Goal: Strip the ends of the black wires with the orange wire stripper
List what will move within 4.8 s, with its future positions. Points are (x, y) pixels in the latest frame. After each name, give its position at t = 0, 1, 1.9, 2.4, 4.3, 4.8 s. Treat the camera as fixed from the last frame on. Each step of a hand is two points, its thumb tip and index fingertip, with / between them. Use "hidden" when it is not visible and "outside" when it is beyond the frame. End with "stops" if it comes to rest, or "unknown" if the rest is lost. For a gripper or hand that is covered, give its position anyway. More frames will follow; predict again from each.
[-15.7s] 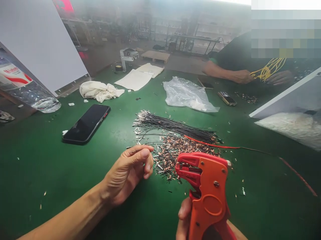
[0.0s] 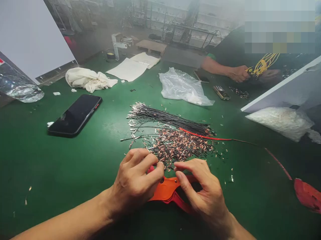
orange and red wire stripper: (168, 190) (168, 190) (168, 190) (175, 177) (200, 155) (201, 154)
black wire with metal terminal: (168, 167) (170, 167) (142, 144) (123, 125) hidden hidden
left hand: (158, 165)/(163, 168) (160, 170)/(166, 170) (140, 145)/(145, 145) (119, 128)/(123, 129) unknown
right hand: (181, 172)/(175, 167) (186, 171)/(177, 164) (172, 204)/(171, 172) (191, 195)/(189, 172) (205, 175)/(203, 163) (207, 174)/(204, 162)

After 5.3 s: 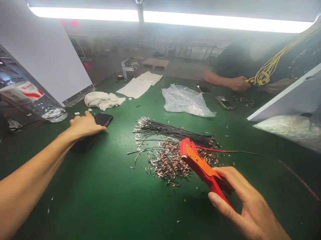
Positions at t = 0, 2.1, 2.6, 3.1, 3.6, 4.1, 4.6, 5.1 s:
orange and red wire stripper: (203, 169) hidden (206, 168) (197, 176) (194, 184) (198, 179) (197, 180) (196, 176)
black wire with metal terminal: hidden hidden (183, 177) (147, 162) (137, 153) (147, 158) (164, 176) (165, 178)
left hand: (109, 126)/(89, 115) (175, 203)/(189, 199) (174, 193)/(187, 185) (153, 162)/(160, 158) (143, 150)/(149, 161) (152, 154)/(153, 172) (170, 171)/(166, 190) (176, 181)/(169, 189)

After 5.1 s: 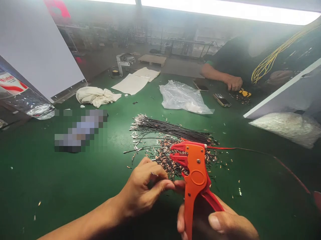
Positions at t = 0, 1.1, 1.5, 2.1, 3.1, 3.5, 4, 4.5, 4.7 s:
orange and red wire stripper: (197, 175) (197, 180) (207, 174) (201, 177) (197, 187) (200, 183) (209, 177) (206, 180) (205, 181)
black wire with metal terminal: (165, 178) (144, 150) (158, 169) (164, 176) (135, 164) (136, 175) (164, 189) (164, 207) (163, 212)
left hand: (176, 182)/(169, 189) (153, 148)/(152, 157) (168, 168)/(160, 181) (174, 173)/(171, 189) (148, 161)/(151, 164) (152, 168)/(154, 178) (168, 187)/(169, 203) (174, 201)/(184, 188) (174, 202)/(183, 192)
right hand: (213, 221)/(177, 187) (219, 235)/(181, 193) (221, 223)/(182, 186) (216, 221)/(177, 189) outside/(182, 199) (218, 234)/(181, 195) (224, 226)/(181, 186) (226, 231)/(179, 191) (225, 232)/(178, 190)

